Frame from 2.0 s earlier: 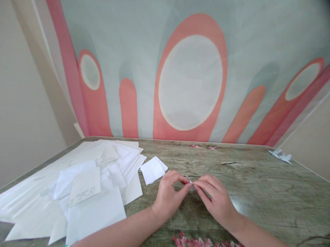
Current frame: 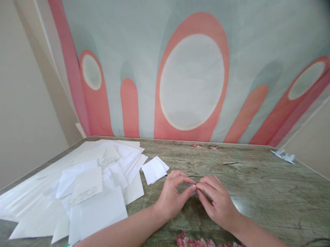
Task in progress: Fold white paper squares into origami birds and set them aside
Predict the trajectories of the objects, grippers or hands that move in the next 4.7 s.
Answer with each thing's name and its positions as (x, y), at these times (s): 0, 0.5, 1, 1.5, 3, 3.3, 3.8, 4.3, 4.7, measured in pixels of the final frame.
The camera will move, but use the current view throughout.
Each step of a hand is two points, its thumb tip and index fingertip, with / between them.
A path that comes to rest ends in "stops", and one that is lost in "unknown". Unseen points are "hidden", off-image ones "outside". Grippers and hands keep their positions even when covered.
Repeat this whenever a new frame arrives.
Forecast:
small folded white origami paper: (194, 189) (193, 193) (194, 188) (195, 187) (193, 185) (192, 182) (196, 183) (193, 189) (193, 191)
left hand: (195, 188)/(196, 186) (194, 187)/(193, 189) (192, 182)/(193, 184) (192, 183)/(192, 185) (193, 181)/(193, 176) (190, 177)/(192, 177) (200, 191)/(201, 187) (193, 192)/(196, 192) (192, 193)/(195, 195)
right hand: (200, 191)/(195, 192) (198, 191)/(197, 194) (197, 186)/(198, 193) (195, 187)/(200, 195) (198, 181)/(199, 195) (202, 185)/(198, 177) (200, 186)/(196, 186) (196, 192)/(194, 190) (197, 194)/(192, 192)

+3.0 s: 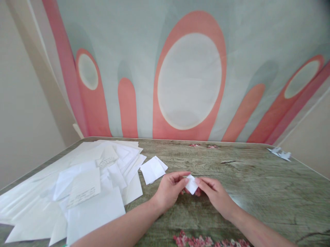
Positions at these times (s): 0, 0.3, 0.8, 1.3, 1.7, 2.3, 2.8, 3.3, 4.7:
left hand: (191, 180)/(192, 175) (189, 176)/(190, 176) (198, 190)/(199, 186) (191, 191)/(195, 191) (190, 192)/(194, 194) (193, 193)/(192, 198) (193, 184)/(191, 191) (191, 182)/(188, 184) (192, 185)/(193, 178)
right hand: (197, 180)/(198, 194) (200, 184)/(196, 176) (198, 185)/(194, 185) (195, 191)/(192, 189) (195, 193)/(190, 191) (194, 192)/(189, 192) (193, 188)/(190, 176) (196, 183)/(195, 190) (198, 182)/(198, 185)

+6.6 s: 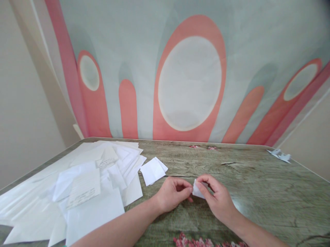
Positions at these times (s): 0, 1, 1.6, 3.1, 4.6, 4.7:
left hand: (196, 190)/(195, 195) (194, 195)/(197, 198) (193, 190)/(192, 190) (195, 196)/(195, 183) (196, 190)/(198, 185) (195, 190)/(198, 185)

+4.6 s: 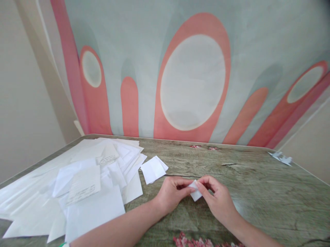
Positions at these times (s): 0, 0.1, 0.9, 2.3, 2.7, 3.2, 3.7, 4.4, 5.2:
small folded white origami paper: (196, 191) (196, 191) (196, 192) (192, 184) (192, 185) (190, 184) (191, 183) (191, 186) (192, 181)
left hand: (196, 190)/(199, 185) (196, 190)/(199, 185) (196, 190)/(197, 188) (192, 184)/(194, 187) (193, 185)/(194, 188) (191, 184)/(192, 186) (192, 184)/(193, 186) (192, 189)/(191, 191) (188, 180)/(187, 186)
right hand: (197, 184)/(198, 189) (197, 184)/(198, 188) (197, 184)/(195, 178) (196, 186)/(195, 192) (197, 187)/(196, 192) (197, 184)/(195, 193) (195, 187)/(198, 194) (196, 186)/(196, 192) (197, 181)/(194, 184)

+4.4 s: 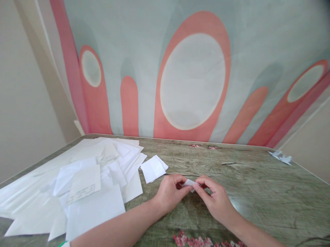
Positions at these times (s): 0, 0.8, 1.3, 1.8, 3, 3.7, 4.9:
small folded white origami paper: (190, 185) (192, 180) (192, 179) (194, 182) (192, 181) (194, 188) (197, 191)
left hand: (191, 188)/(190, 190) (188, 179)/(186, 185) (188, 178)/(185, 184) (189, 183)/(187, 187) (184, 182)/(187, 183) (193, 199)/(194, 194) (191, 192)/(197, 192)
right hand: (196, 185)/(195, 191) (197, 180)/(194, 184) (191, 186)/(192, 193) (194, 185)/(194, 187) (203, 184)/(198, 184) (202, 196)/(200, 197) (202, 191)/(202, 196)

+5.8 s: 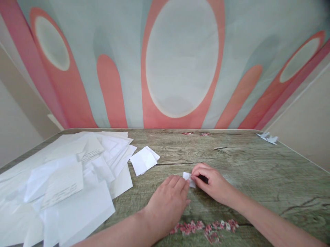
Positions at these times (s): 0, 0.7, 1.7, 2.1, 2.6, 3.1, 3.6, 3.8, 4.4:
left hand: (189, 202)/(190, 184) (185, 189)/(187, 186) (189, 192)/(191, 183) (187, 187)/(189, 185) (184, 183)/(184, 185) (184, 184)/(185, 185) (182, 190)/(184, 185) (193, 212)/(188, 183) (199, 219)/(187, 189)
right hand: (194, 177)/(194, 183) (195, 182)/(196, 185) (197, 184)/(190, 176) (196, 192)/(189, 183) (195, 184)/(192, 185) (196, 183)/(197, 189) (197, 181)/(197, 186) stops

